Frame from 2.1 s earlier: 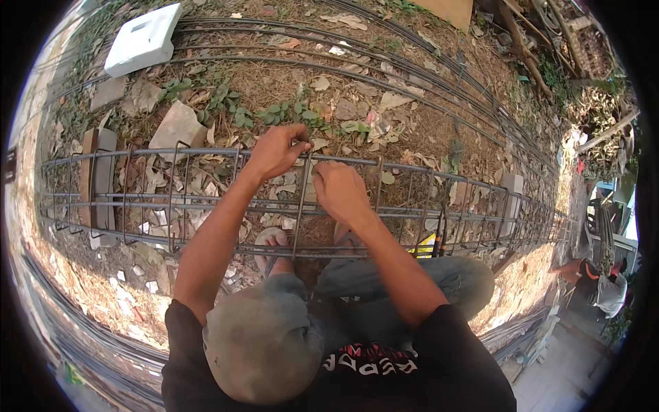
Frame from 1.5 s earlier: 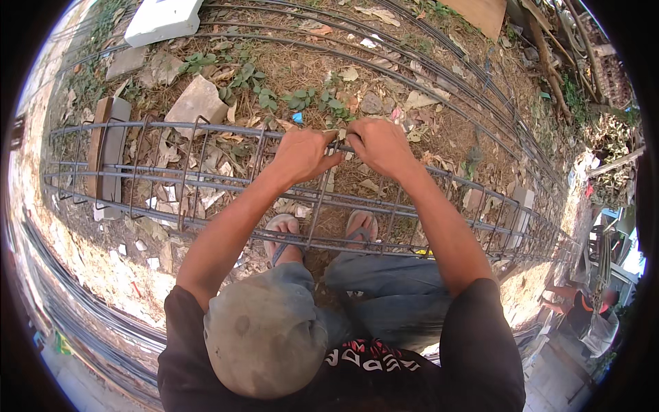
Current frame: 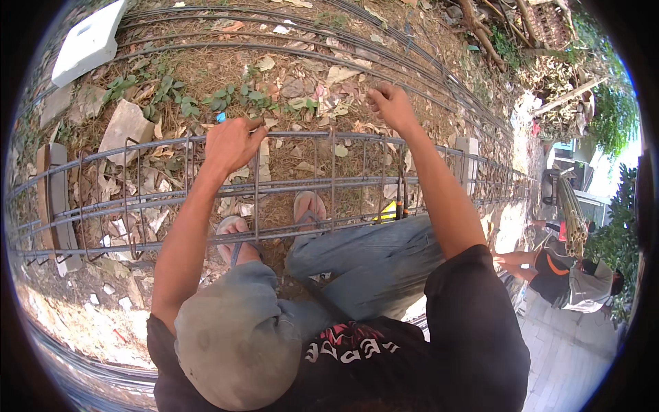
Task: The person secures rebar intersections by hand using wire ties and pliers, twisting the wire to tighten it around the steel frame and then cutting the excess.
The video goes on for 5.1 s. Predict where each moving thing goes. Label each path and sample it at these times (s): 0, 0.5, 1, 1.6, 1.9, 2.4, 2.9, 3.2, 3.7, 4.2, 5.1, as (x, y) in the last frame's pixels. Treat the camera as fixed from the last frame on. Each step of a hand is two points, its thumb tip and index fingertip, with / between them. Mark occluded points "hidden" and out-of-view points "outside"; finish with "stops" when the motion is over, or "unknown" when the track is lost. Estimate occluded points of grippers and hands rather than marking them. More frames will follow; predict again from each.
metal pliers with black and orange handles: (402, 192) (411, 201) (447, 158) (305, 104) (264, 102) (260, 102) (248, 105) (258, 106) (261, 102) (256, 103) (258, 94)
thin tie wire: (264, 130) hidden hidden (264, 136) (269, 133) (271, 130) (268, 129) (270, 129) (269, 128) (268, 126) (277, 127)
left hand: (265, 130)/(259, 126) (271, 130)/(260, 123) (246, 131)/(227, 142) (265, 140)/(270, 153) (274, 140)/(274, 156) (274, 140)/(275, 156) (275, 140)/(275, 157) (274, 142)/(274, 162) (272, 137)/(273, 156) (270, 130)/(275, 151) (278, 136)/(278, 150)
right hand: (369, 91)/(371, 97) (389, 205)/(404, 211) (416, 162)/(421, 158) (365, 103)/(359, 101) (320, 86)/(309, 81) (310, 84)/(305, 68) (322, 86)/(293, 72) (329, 93)/(315, 89) (319, 78)/(310, 76) (316, 84)/(304, 69) (280, 79)/(270, 69)

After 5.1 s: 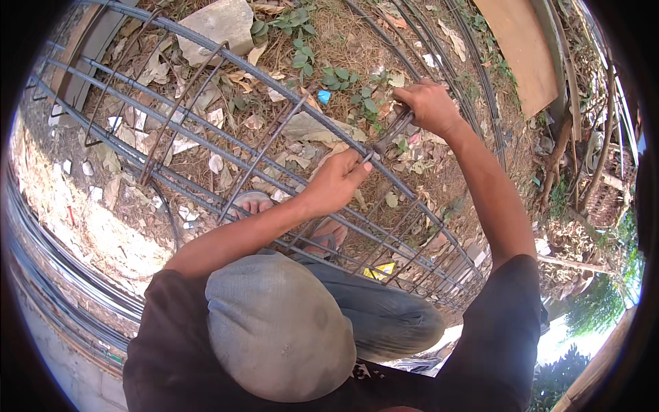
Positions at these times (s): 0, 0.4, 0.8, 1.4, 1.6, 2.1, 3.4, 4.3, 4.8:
metal pliers with black and orange handles: (396, 127) (410, 138) (415, 157) (414, 148) (418, 150) (389, 194) (562, 181) (418, 150) (411, 186)
right hand: (401, 109)/(401, 94) (439, 147)/(434, 125) (444, 179)/(429, 163) (448, 145)/(420, 133) (444, 155)/(426, 136) (408, 205)/(416, 189) (572, 209)/(569, 198) (448, 163)/(446, 145) (421, 214)/(436, 188)

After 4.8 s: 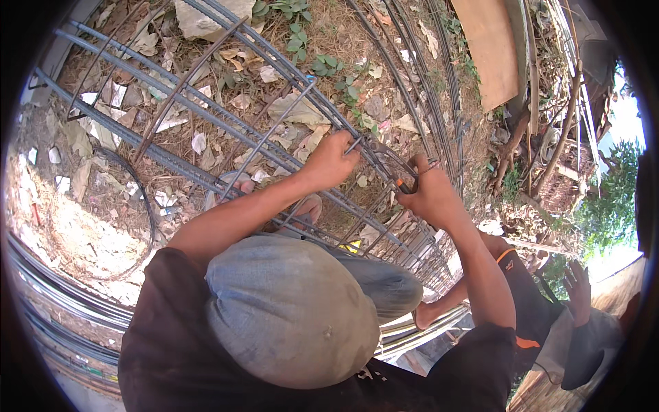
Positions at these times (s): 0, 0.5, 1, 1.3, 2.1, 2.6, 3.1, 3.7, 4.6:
metal pliers with black and orange handles: (394, 168) (411, 163) (403, 118) (402, 125) (405, 138) (407, 146) (413, 149) (409, 153) (442, 174)
right hand: (404, 192)/(416, 171) (418, 179)/(432, 186) (427, 105)/(424, 91) (426, 129)/(435, 116) (423, 148)/(422, 132) (429, 165)/(435, 144) (419, 163)/(430, 166) (412, 172)/(426, 173) (441, 192)/(425, 189)

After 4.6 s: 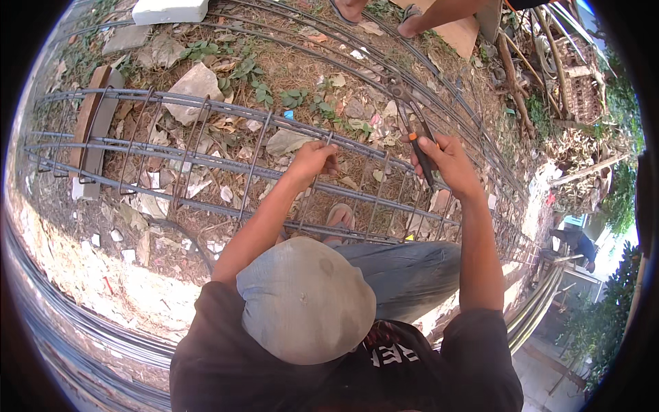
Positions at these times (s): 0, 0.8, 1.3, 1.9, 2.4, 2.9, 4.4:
metal pliers with black and orange handles: (412, 126) (492, 219) (319, 229) (324, 224) (471, 224) (444, 234) hidden
left hand: (335, 147)/(338, 151) (492, 155)/(462, 136) (380, 32)/(341, 32) (364, 14)/(321, 20) (429, 7)/(390, 33) (323, 102)/(294, 117) (289, 157)/(285, 164)
right hand: (418, 141)/(408, 148) (497, 235)/(479, 207) (343, 236)/(328, 212) (354, 237)/(338, 210) (459, 236)/(470, 228) (430, 240)/(439, 240) (446, 252)/(451, 248)

